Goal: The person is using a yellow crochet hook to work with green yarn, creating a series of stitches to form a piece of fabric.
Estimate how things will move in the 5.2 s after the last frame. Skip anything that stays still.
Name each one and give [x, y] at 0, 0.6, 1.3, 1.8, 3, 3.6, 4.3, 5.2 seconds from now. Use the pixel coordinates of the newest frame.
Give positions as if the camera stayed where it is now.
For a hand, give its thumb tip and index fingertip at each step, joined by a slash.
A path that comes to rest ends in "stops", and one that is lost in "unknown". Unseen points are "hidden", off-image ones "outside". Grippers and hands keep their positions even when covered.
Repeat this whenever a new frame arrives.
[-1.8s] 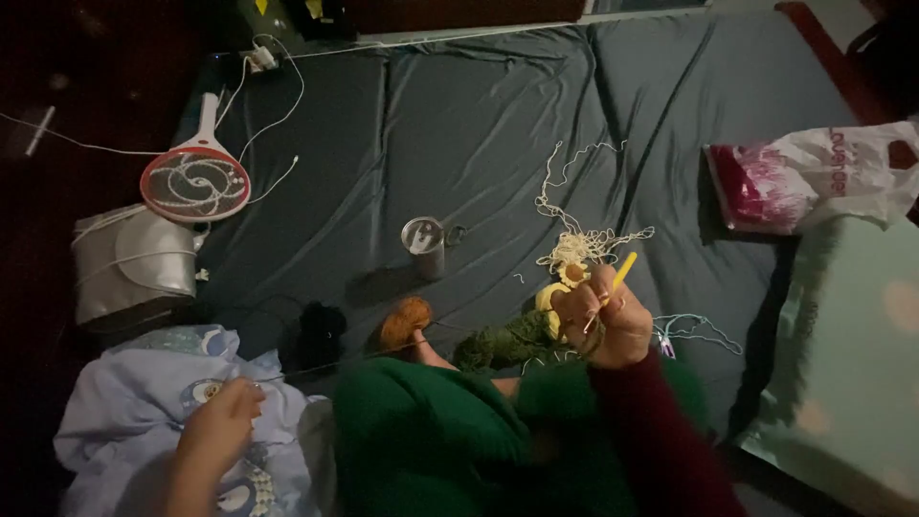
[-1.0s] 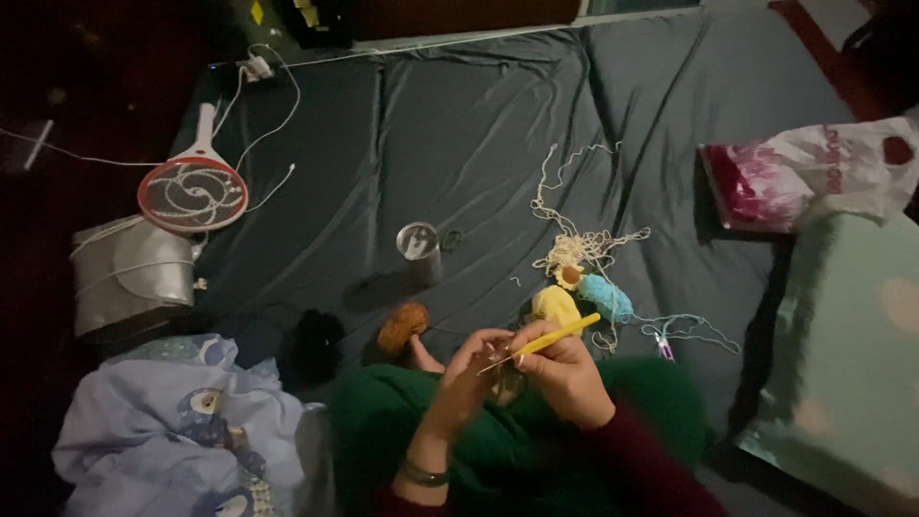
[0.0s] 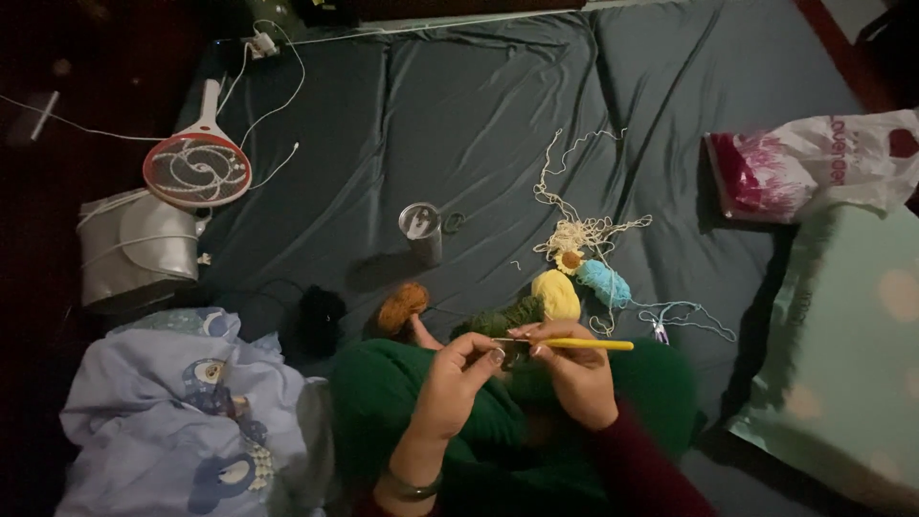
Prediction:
yellow crochet hook: [574, 343] [579, 358] [584, 350] [588, 347] [577, 358] [587, 364] [586, 355] [586, 355]
green crocheted piece: [515, 359] [520, 377] [526, 373] [530, 369] [520, 382] [526, 379] stops
left hand: [501, 352]/[503, 357] [487, 376]/[492, 366] [477, 369]/[480, 361] [458, 364]/[442, 342] [491, 368]/[492, 363] [500, 368]/[498, 359] [504, 370]/[506, 361] [507, 371]/[507, 361]
right hand: [536, 349]/[534, 341] [542, 368]/[537, 359] [549, 361]/[548, 352] [554, 356]/[555, 346] [536, 364]/[532, 356] [547, 363]/[544, 353] stops

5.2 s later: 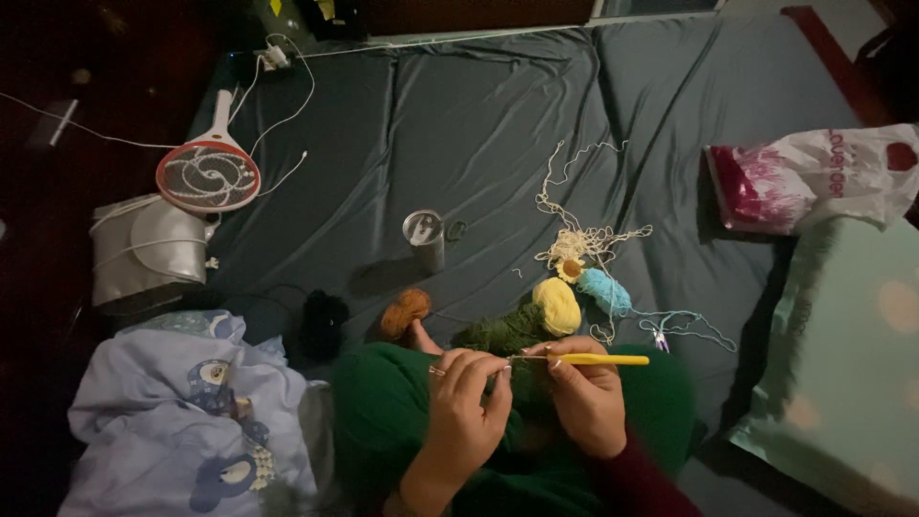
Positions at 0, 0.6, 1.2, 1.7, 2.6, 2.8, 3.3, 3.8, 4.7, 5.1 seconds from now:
green crocheted piece: [528, 379] [528, 380] [528, 380] [524, 386] [523, 396] [523, 398] [531, 383] [532, 407] [533, 399] [533, 399]
left hand: [507, 373]/[508, 364] [507, 372]/[507, 363] [505, 373]/[505, 365] [498, 370]/[504, 376] [502, 379]/[507, 379] [501, 378]/[506, 385] [471, 354]/[491, 356] [500, 338]/[529, 352] [506, 387]/[520, 351] [510, 393]/[522, 350]
right hand: [552, 362]/[551, 354] [555, 363]/[551, 355] [556, 363]/[550, 354] [551, 370]/[548, 360] [549, 378]/[543, 374] [549, 384]/[545, 376] [555, 358]/[552, 359] [550, 387]/[544, 385] [557, 388]/[551, 384] [558, 389]/[553, 382]

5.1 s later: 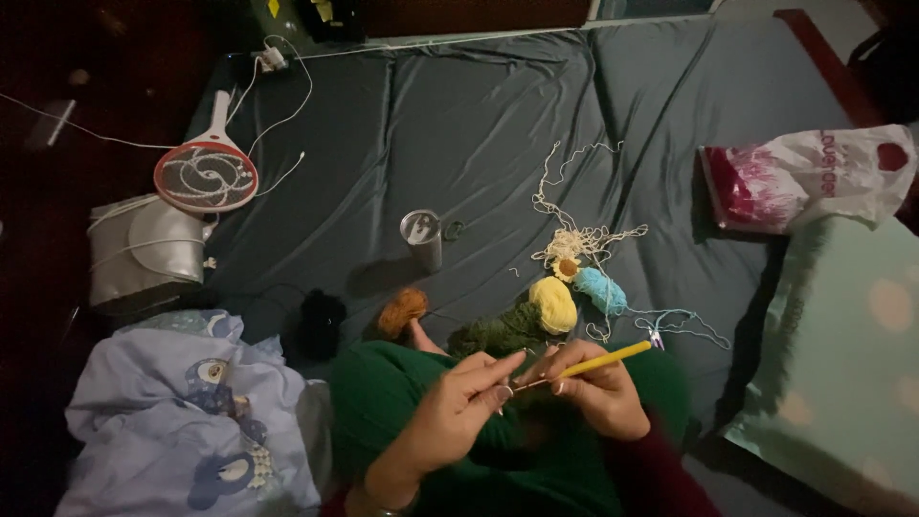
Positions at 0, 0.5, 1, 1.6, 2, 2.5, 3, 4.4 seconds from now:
yellow crochet hook: [589, 365] [598, 370] [599, 395] [602, 393] [598, 389] [597, 382] [590, 377] [604, 397]
left hand: [507, 389]/[519, 347] [500, 383]/[512, 350] [499, 395]/[509, 373] [495, 399]/[501, 371] [494, 395]/[499, 353] [510, 394]/[524, 399] [511, 402]/[520, 408] [498, 386]/[496, 411]
right hand: [554, 385]/[549, 378] [559, 379]/[555, 370] [565, 388]/[549, 381] [562, 400]/[558, 388] [567, 397]/[560, 390] [566, 392]/[562, 385] [564, 389]/[561, 385] [568, 399]/[560, 408]

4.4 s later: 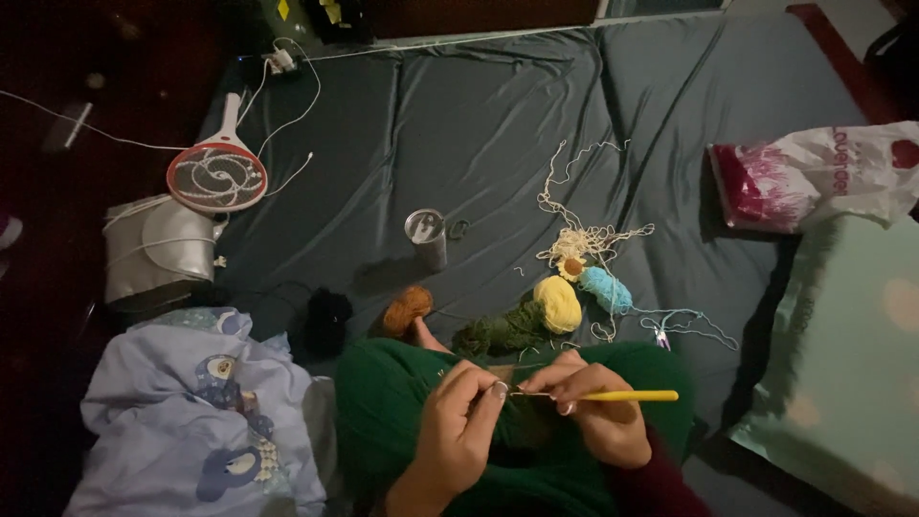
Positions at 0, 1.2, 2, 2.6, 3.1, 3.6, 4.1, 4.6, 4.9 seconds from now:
yellow crochet hook: [605, 396] [609, 422] [614, 431] [589, 461] [586, 459] [603, 466] [619, 446] [625, 434] [630, 427]
green crocheted piece: [534, 409] [530, 410] [533, 412] [533, 421] [543, 419] [538, 425] [538, 426] [535, 427] [540, 433]
left hand: [499, 385]/[497, 409] [498, 392]/[507, 374] [517, 397]/[516, 381] [519, 419]/[521, 401] [533, 404]/[534, 400] [529, 399]/[530, 406] [519, 398]/[522, 410] [513, 393]/[515, 408] [518, 392]/[514, 413]
right hand: [568, 398]/[560, 407] [608, 413]/[555, 418] [594, 414]/[553, 422] [557, 443]/[550, 434] [566, 448]/[557, 434] [564, 440]/[555, 434] [619, 444]/[559, 439] [610, 427]/[567, 427] [635, 423]/[572, 430]

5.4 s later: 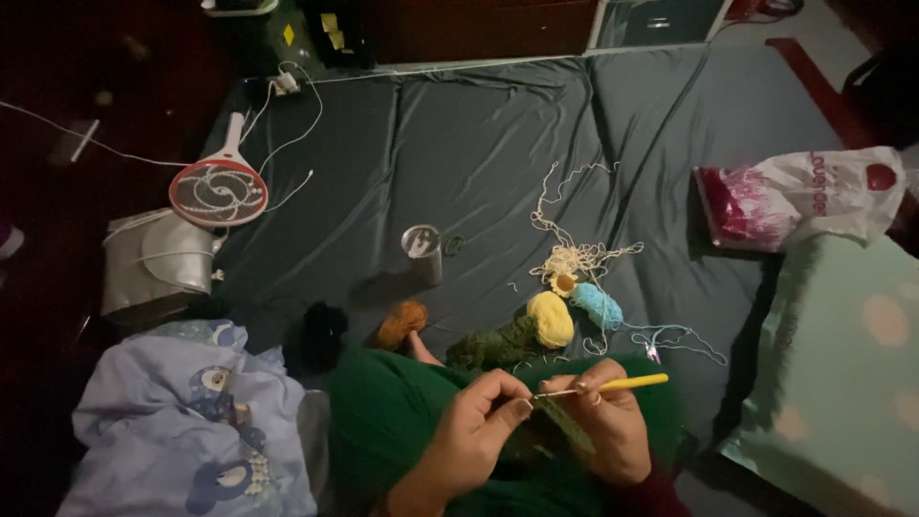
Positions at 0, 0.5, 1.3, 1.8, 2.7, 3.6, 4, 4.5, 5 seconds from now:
yellow crochet hook: [609, 385] [618, 418] [610, 399] [615, 417] [606, 451] [601, 361] [607, 342] [604, 329] [593, 323]
green crocheted piece: [563, 422] [555, 422] [548, 414] [550, 426] [539, 429] [562, 388] [574, 372] [575, 360] [573, 357]
left hand: [529, 397]/[529, 409] [535, 406]/[532, 420] [524, 405]/[538, 374] [527, 409]/[542, 386] [530, 416]/[530, 387] [518, 370]/[528, 337] [477, 343]/[504, 312] [426, 323]/[438, 299] [448, 324]/[460, 318]
right hand: [586, 391]/[582, 390] [579, 415]/[575, 419] [581, 403]/[575, 400] [578, 420]/[573, 419] [556, 430]/[549, 434] [577, 369]/[573, 367] [584, 346]/[581, 344] [580, 331]/[578, 328] [577, 327]/[568, 326]

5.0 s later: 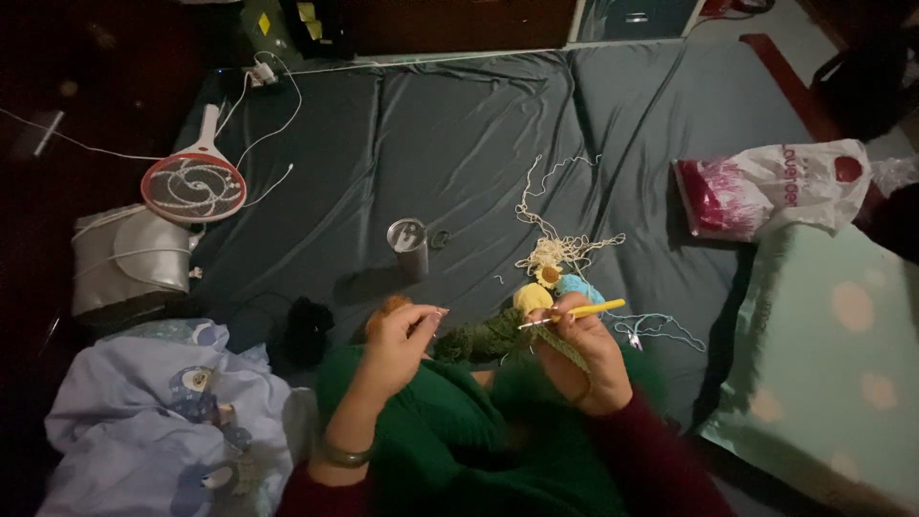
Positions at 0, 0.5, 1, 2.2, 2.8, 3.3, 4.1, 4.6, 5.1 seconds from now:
yellow crochet hook: [579, 312] [570, 323] [568, 330] [580, 372] [579, 396] [589, 374] [587, 362] [572, 343] [573, 343]
green crocheted piece: [560, 345] [552, 359] [544, 366] [521, 385] [520, 391] [520, 387] [520, 377] [556, 381] [562, 381]
left hand: [435, 316]/[447, 310] [466, 347]/[449, 339] [494, 356]/[505, 343] [500, 368]/[498, 364] [492, 368]/[493, 360] [492, 374]/[492, 376] [490, 374]/[492, 377] [450, 374]/[454, 361] [374, 336]/[376, 323]
right hand: [563, 315]/[555, 315] [551, 333]/[547, 329] [554, 340]/[547, 338] [531, 370]/[528, 366] [545, 380]/[527, 379] [556, 382]/[556, 374] [565, 373]/[559, 369] [565, 356]/[562, 355] [570, 350]/[564, 354]

